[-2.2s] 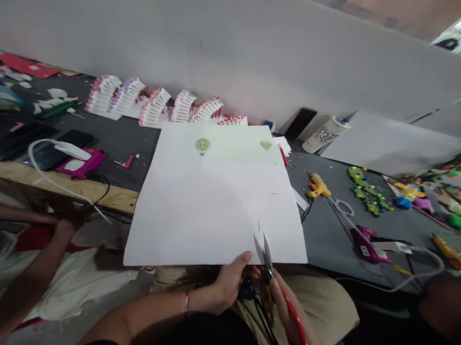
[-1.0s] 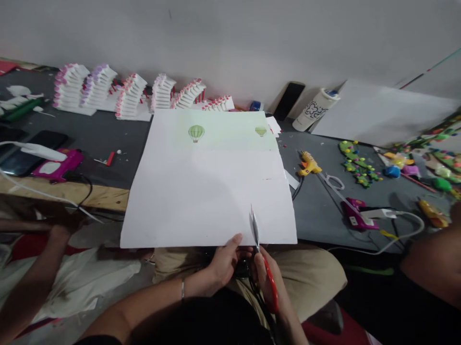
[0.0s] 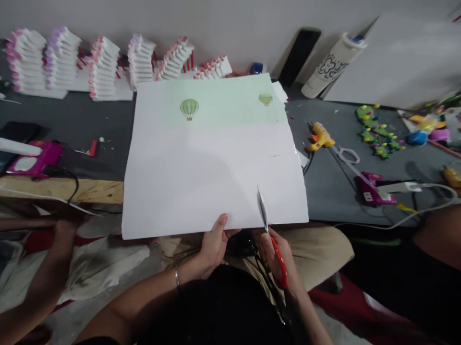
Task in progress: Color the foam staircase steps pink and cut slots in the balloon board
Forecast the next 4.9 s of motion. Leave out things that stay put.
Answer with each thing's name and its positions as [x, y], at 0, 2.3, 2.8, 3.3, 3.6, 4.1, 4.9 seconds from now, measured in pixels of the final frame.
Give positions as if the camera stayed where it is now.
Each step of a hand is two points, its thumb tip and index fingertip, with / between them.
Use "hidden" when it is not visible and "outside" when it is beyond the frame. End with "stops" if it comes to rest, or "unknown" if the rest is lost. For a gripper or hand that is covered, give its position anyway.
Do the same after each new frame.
white board with green balloon print: [210, 156] [205, 165] [210, 170] [200, 169] [201, 152] [217, 158] [207, 166]
scissors with red and yellow handles: [269, 237] hidden [278, 233] [270, 228] [268, 231] [273, 233] [267, 225]
left hand: [226, 214]/[224, 207] [219, 210]/[212, 199] [229, 219]/[226, 210] [225, 219]/[221, 210] [217, 215]/[219, 213] [220, 214]/[214, 205] [215, 213]/[214, 210]

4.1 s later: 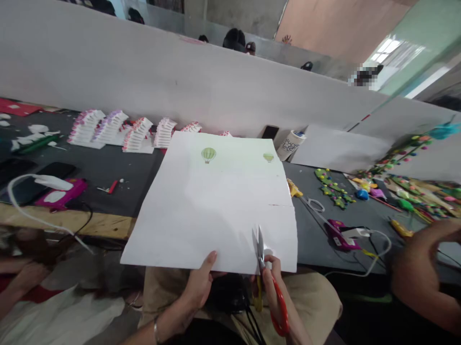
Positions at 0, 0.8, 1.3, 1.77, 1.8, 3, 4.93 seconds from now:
white board with green balloon print: [217, 200] [208, 206] [210, 207] [210, 208] [209, 208] [208, 206] [215, 209]
scissors with red and yellow handles: [265, 274] [259, 266] [260, 267] [259, 268] [258, 268] [259, 265] hidden
right hand: [263, 264]/[260, 260] [253, 255]/[251, 255] [254, 261]/[253, 262] stops

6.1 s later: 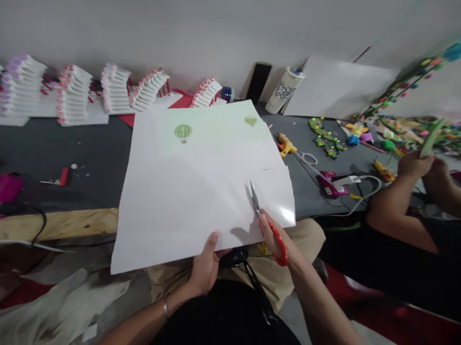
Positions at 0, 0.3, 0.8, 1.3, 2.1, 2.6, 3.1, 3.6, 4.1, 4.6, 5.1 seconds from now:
right hand: [256, 216]/[256, 226] [255, 215]/[255, 224] [254, 216]/[252, 221] [254, 215]/[255, 223] [253, 213]/[259, 226] [259, 214]/[259, 229] [262, 206]/[264, 222] [257, 208]/[260, 220] [253, 208]/[257, 218] stops

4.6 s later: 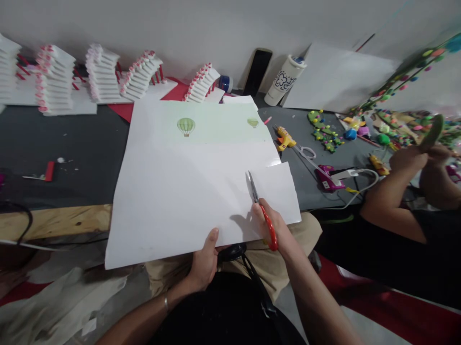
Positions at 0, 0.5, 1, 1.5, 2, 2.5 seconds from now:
white board with green balloon print: [201, 177] [201, 177] [198, 176] [189, 171] [184, 178] [192, 177]
scissors with red and yellow handles: [259, 207] [259, 207] [257, 204] [268, 194] [278, 184] [287, 192]
left hand: [219, 227]/[209, 215] [218, 227]/[208, 215] [213, 224]/[203, 213] [197, 219]/[192, 212] [189, 222]/[186, 217] [177, 222]/[168, 212]

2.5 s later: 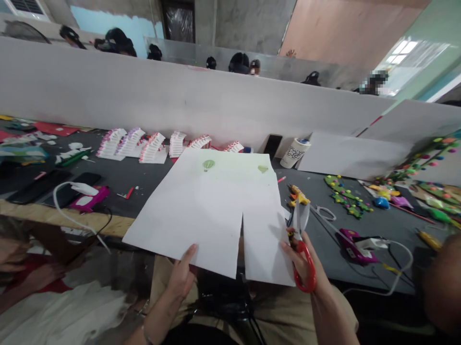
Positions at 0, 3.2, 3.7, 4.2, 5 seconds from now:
white board with green balloon print: [215, 211] [265, 172] [290, 103] [217, 126] [206, 176]
scissors with red and yellow handles: [298, 244] [294, 233] stops
left hand: [195, 247]/[190, 237] [194, 207]/[205, 199] [196, 191]/[195, 202] [200, 194]/[206, 185] [166, 234]/[170, 222]

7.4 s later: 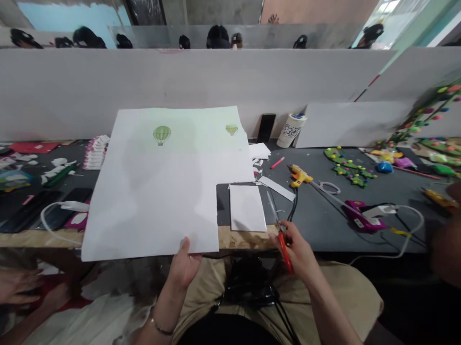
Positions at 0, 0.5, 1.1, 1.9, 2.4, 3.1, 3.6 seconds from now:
white board with green balloon print: [169, 182] [162, 188] [171, 190] [191, 192] [193, 193] stops
scissors with red and yellow handles: [281, 233] [259, 218] [302, 234] [283, 236] stops
small white rectangular board piece: [247, 208] [247, 208] [263, 221] [249, 223] stops
left hand: [188, 239]/[189, 225] [184, 239]/[183, 225] [190, 239]/[189, 226] [201, 244]/[201, 232] [201, 244]/[203, 232] [202, 245]/[203, 232] [204, 243]/[202, 233]
right hand: [269, 236]/[274, 226] [253, 222]/[257, 214] [281, 234]/[289, 225] [265, 240]/[274, 228] stops

